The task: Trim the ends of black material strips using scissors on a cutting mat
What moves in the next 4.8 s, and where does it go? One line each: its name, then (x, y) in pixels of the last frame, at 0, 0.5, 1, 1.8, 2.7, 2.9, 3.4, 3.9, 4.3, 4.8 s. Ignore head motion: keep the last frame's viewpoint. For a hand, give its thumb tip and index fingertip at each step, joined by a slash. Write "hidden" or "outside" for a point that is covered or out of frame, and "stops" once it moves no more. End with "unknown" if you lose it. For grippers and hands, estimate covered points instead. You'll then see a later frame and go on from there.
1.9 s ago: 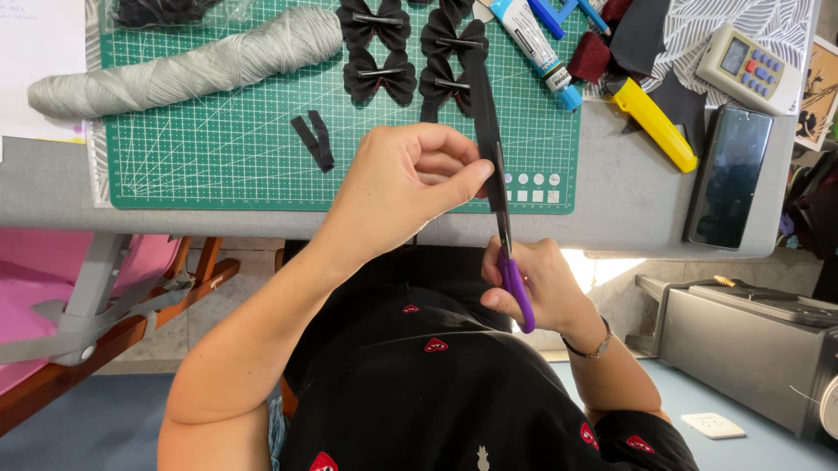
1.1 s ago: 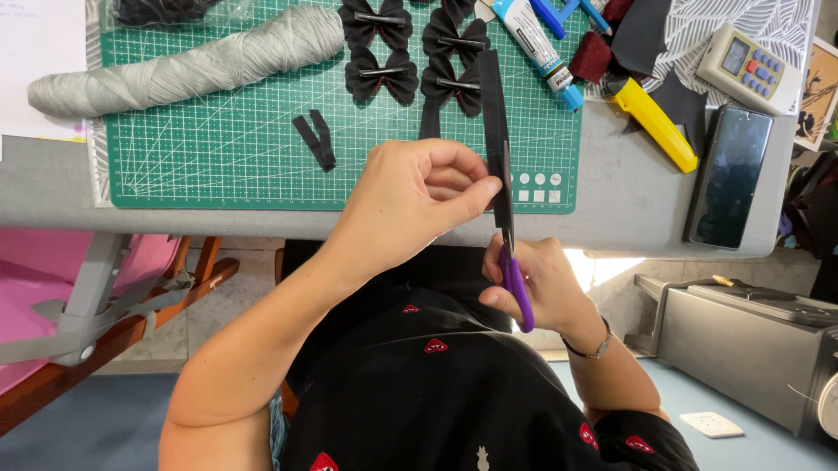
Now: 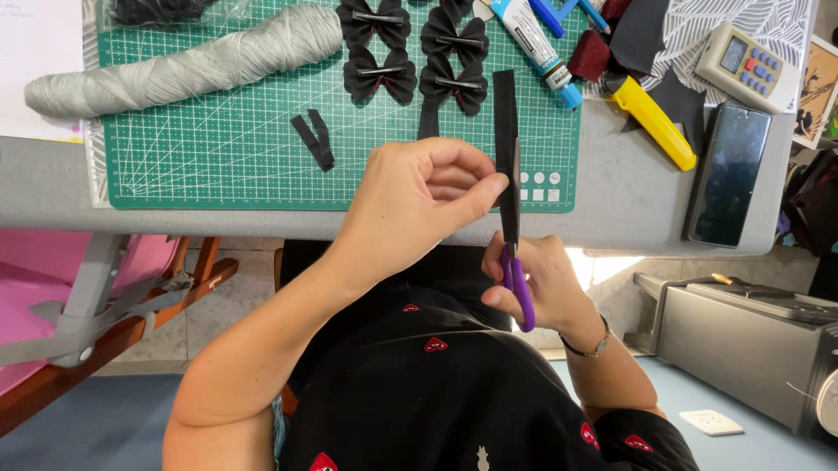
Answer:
purple-handled scissors: (512, 243) (512, 243) (515, 241) (517, 241) (516, 240) (519, 233) (519, 229) (520, 222) (522, 214) (533, 166)
long narrow black strip: (507, 157) (505, 159) (510, 177) (513, 185) (512, 194) (515, 201) (515, 202) (511, 205) (515, 197) (496, 143)
left hand: (502, 185)/(499, 184) (501, 170)/(495, 172) (505, 186)/(501, 187) (509, 173)/(507, 172) (507, 159)/(505, 162) (512, 171)/(510, 170) (509, 168)/(507, 171) (512, 169)/(508, 168) (514, 161)/(510, 166) (497, 116)/(493, 127)
right hand: (487, 295)/(500, 279) (485, 294)/(501, 279) (488, 294)/(499, 275) (486, 289)/(502, 275) (485, 290)/(502, 276) (487, 289)/(500, 267) (484, 282)/(505, 270) (488, 278)/(502, 263) (486, 269)/(505, 259) (500, 206)/(525, 219)

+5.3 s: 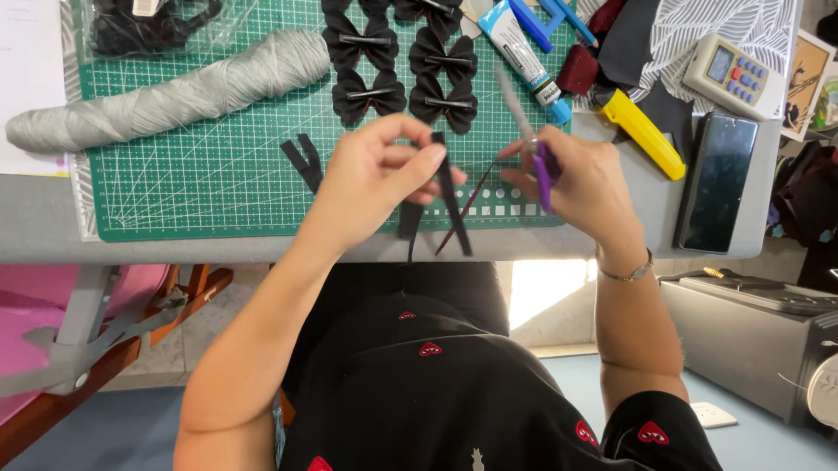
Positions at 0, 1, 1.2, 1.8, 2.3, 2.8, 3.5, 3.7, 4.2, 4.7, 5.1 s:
purple-handled scissors: (533, 144) (594, 0) outside (541, 109) (551, 110) (555, 135) (545, 210) (524, 217) (490, 206) (560, 167) (526, 261)
long narrow black strip: (450, 196) (354, 295) (386, 267) (447, 203) (447, 204) (344, 187) (316, 172) stops
wide tapered black strip: (410, 216) (410, 216) (410, 216) (410, 216) (410, 216) (410, 216) (409, 192) (411, 196) (408, 195) (467, 199) (431, 162)
left hand: (444, 152)/(442, 151) (336, 272)/(336, 267) (384, 235)/(377, 205) (452, 195)/(449, 163) (437, 193)/(452, 179) (343, 183)/(343, 156) (402, 218)/(407, 221) (413, 229)/(420, 214) (445, 225)/(435, 214) (488, 243)/(482, 212) (488, 186)/(485, 175)
right hand: (502, 177)/(532, 170) outside outside (473, 154)/(504, 149) (483, 146)/(514, 144) (489, 170)/(512, 169) (485, 240)/(506, 234) (469, 252)/(491, 244) (452, 240)/(476, 234) (498, 223)/(527, 211) (480, 326)/(484, 289)

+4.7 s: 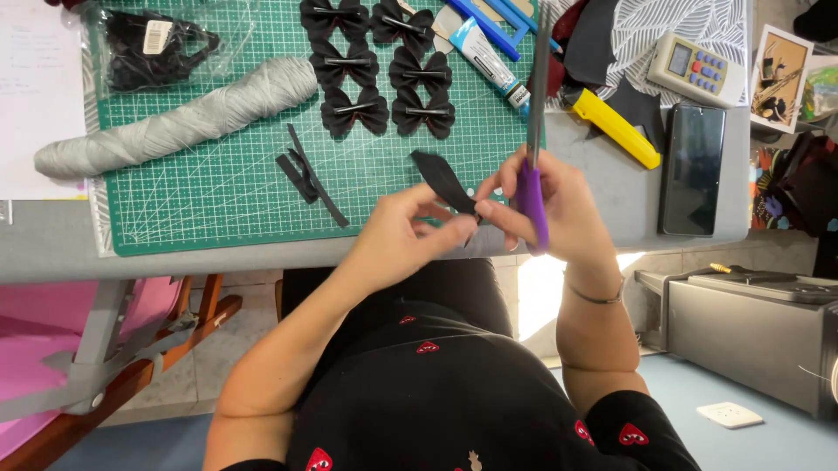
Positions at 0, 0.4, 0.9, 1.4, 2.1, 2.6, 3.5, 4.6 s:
purple-handled scissors: (533, 154) (512, 248) (475, 240) (483, 232) (486, 142) (536, 49) (486, 252) (486, 252)
wide tapered black strip: (446, 184) (411, 149) (411, 157) (426, 174) (370, 167) (326, 151) (428, 142) (442, 144)
left hand: (473, 230)/(467, 203) (467, 176)/(466, 168) (470, 176)/(467, 170) (476, 196)/(476, 203) (409, 207)/(396, 185) (379, 198)/(381, 199) (454, 188)/(449, 188) (462, 211)/(459, 209)
right hand: (481, 211)/(506, 197) (472, 311)/(477, 279) (442, 299)/(450, 266) (445, 277)/(457, 256) (462, 180)/(485, 165) (523, 65)/(517, 57) (470, 312)/(476, 280) (468, 305)/(479, 282)

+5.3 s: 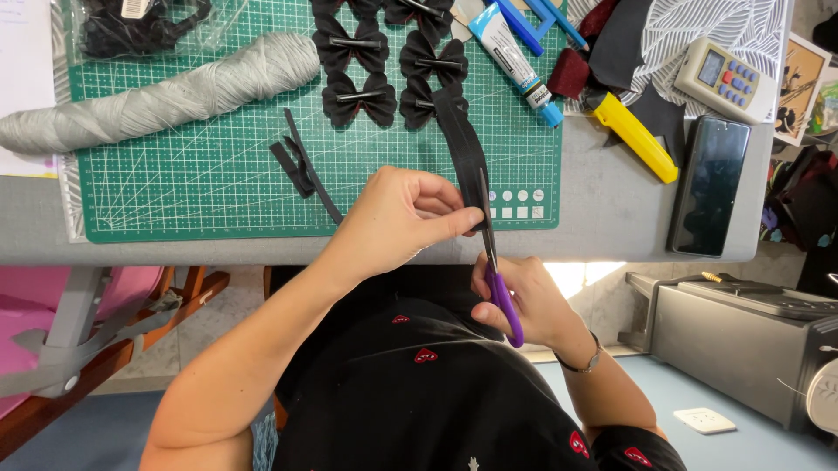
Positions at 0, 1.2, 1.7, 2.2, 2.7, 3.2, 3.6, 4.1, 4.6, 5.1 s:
wide tapered black strip: (465, 154) (472, 161) (474, 162) (480, 176) (478, 177) (488, 188) (489, 190) (504, 179) (517, 200) (521, 194)
left hand: (472, 219)/(469, 216) (477, 209)/(471, 208) (475, 200)/(470, 196) (476, 203)/(472, 204) (477, 203)/(473, 204) (485, 216)/(481, 213) (486, 217)/(480, 214) (478, 201)/(475, 186) (467, 212)/(475, 215) (466, 217)/(476, 217)

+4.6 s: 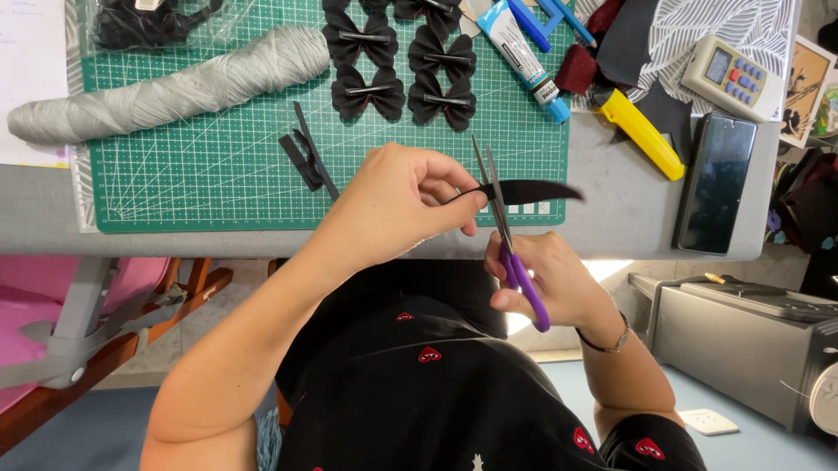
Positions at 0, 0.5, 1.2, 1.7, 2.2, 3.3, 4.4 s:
purple-handled scissors: (507, 241) (504, 243) (538, 179) (545, 178) (502, 244) stops
wide tapered black strip: (526, 191) (530, 185) (487, 150) stops
short black strip piece: hidden hidden (461, 212) (479, 173) (476, 166) (479, 176) (484, 191)
left hand: (475, 204)/(482, 208) (473, 210)/(483, 210) (483, 227)/(486, 209) (479, 195)/(476, 191) (474, 193)/(472, 189) (479, 202)/(478, 200) (478, 194)/(475, 190)
right hand: (485, 304)/(501, 278) (482, 305)/(503, 282) (493, 218)/(497, 218) (493, 215)/(495, 211) (479, 309)/(495, 275) (474, 307)/(498, 284) (473, 308)/(496, 284)

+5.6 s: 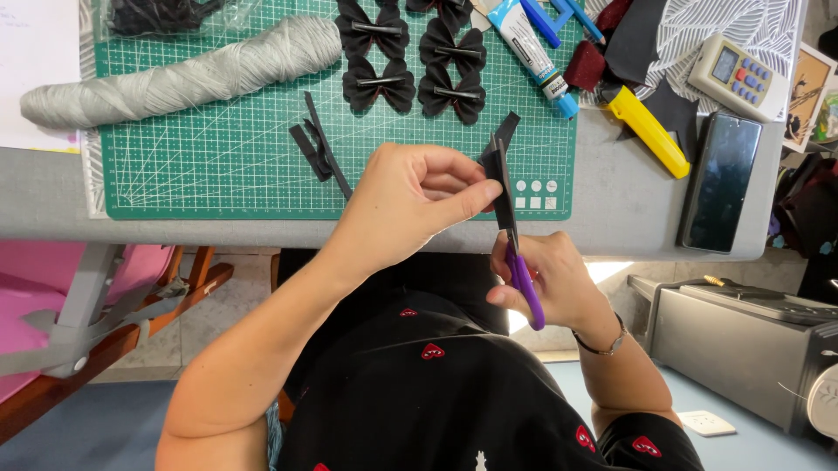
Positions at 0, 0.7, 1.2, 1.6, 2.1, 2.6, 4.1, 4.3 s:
purple-handled scissors: (512, 239) (509, 236) (507, 237) (502, 232) (533, 198) (554, 134) (593, 162) (590, 161)
wide tapered black strip: (504, 133) (504, 133) (504, 133) (504, 133) (504, 133) (504, 133) (546, 167) (531, 165)
short black strip piece: (499, 190) (501, 200) (498, 200) (493, 206) (310, 147) (319, 154) stops
left hand: (491, 192)/(489, 188) (488, 186)/(486, 185) (488, 188)/(486, 187) (480, 193)/(480, 192) (317, 156)/(313, 159) (261, 155)/(252, 141) (503, 163)/(496, 151) (508, 180)/(506, 173)
right hand: (482, 300)/(506, 281) (480, 298)/(501, 270) (480, 289)/(503, 275) (476, 283)/(499, 272) (486, 219)/(518, 214) (508, 156)/(534, 154) (527, 189)/(550, 185) (520, 187)/(548, 183)

